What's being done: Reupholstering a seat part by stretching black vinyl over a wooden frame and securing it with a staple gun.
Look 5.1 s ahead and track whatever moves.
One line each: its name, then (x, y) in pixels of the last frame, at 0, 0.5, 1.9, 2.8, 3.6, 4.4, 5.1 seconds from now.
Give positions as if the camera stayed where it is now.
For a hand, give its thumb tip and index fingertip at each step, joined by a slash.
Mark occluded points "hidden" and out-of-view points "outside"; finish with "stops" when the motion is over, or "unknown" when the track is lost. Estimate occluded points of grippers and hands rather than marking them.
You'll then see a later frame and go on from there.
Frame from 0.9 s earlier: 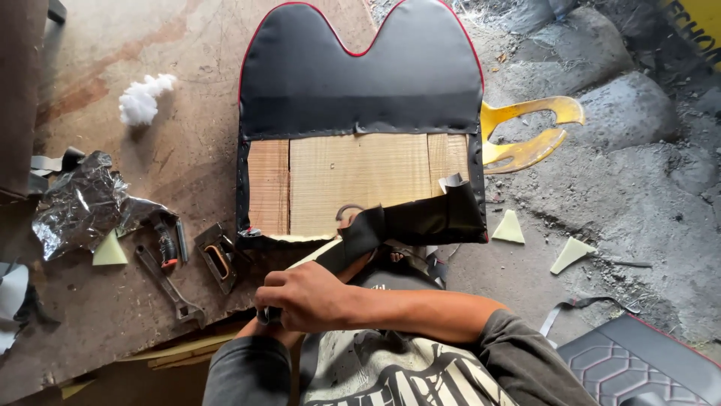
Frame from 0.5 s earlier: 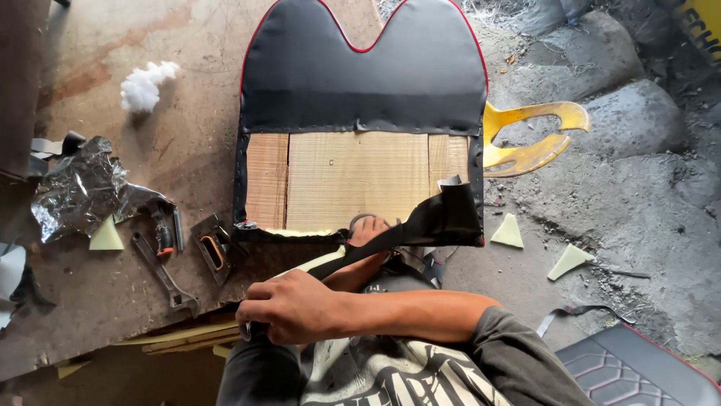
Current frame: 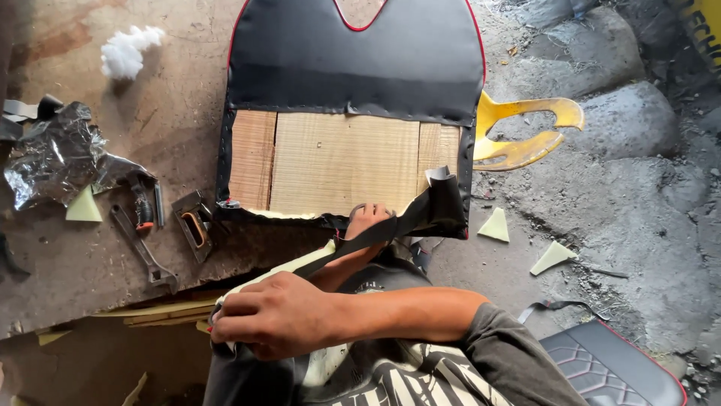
metal scissors: (374, 213) hidden hidden (271, 276) (333, 243) (385, 241) (400, 236)
long black vinyl strip with foam backing: (344, 248) (331, 259) (404, 221) (573, 241) hidden hidden hidden
small curved yellow foam scrap: hidden hidden hidden (409, 226) (405, 224) (415, 207) (424, 191)
left hand: (360, 245)/(360, 243) (391, 253)/(393, 250) (453, 238)/(460, 229) (286, 296)/(272, 283) (308, 254)/(312, 237) (373, 233)/(372, 229) (382, 255)/(383, 241)
right hand: (248, 331)/(220, 333) (360, 246)/(343, 198) (483, 200)/(483, 211) (513, 301)/(514, 314) (402, 235)/(401, 224) (406, 234)/(409, 235) (430, 201)/(427, 185)

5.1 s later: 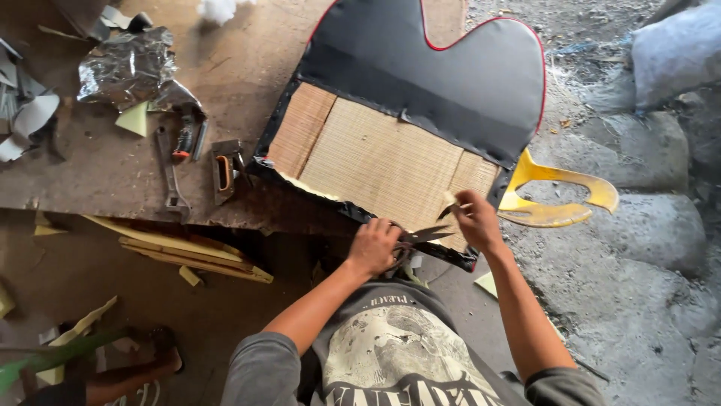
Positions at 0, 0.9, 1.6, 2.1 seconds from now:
metal scissors: (410, 238) (304, 199) (310, 189) (179, 86)
small curved yellow foam scrap: (447, 204) (430, 189) stops
left hand: (386, 249)/(392, 236) (290, 194)/(290, 190) (292, 206)/(294, 185) (203, 124)/(182, 108)
right hand: (451, 213)/(454, 198) (328, 202)/(332, 202) (383, 202)/(386, 203) (427, 219)/(450, 220)

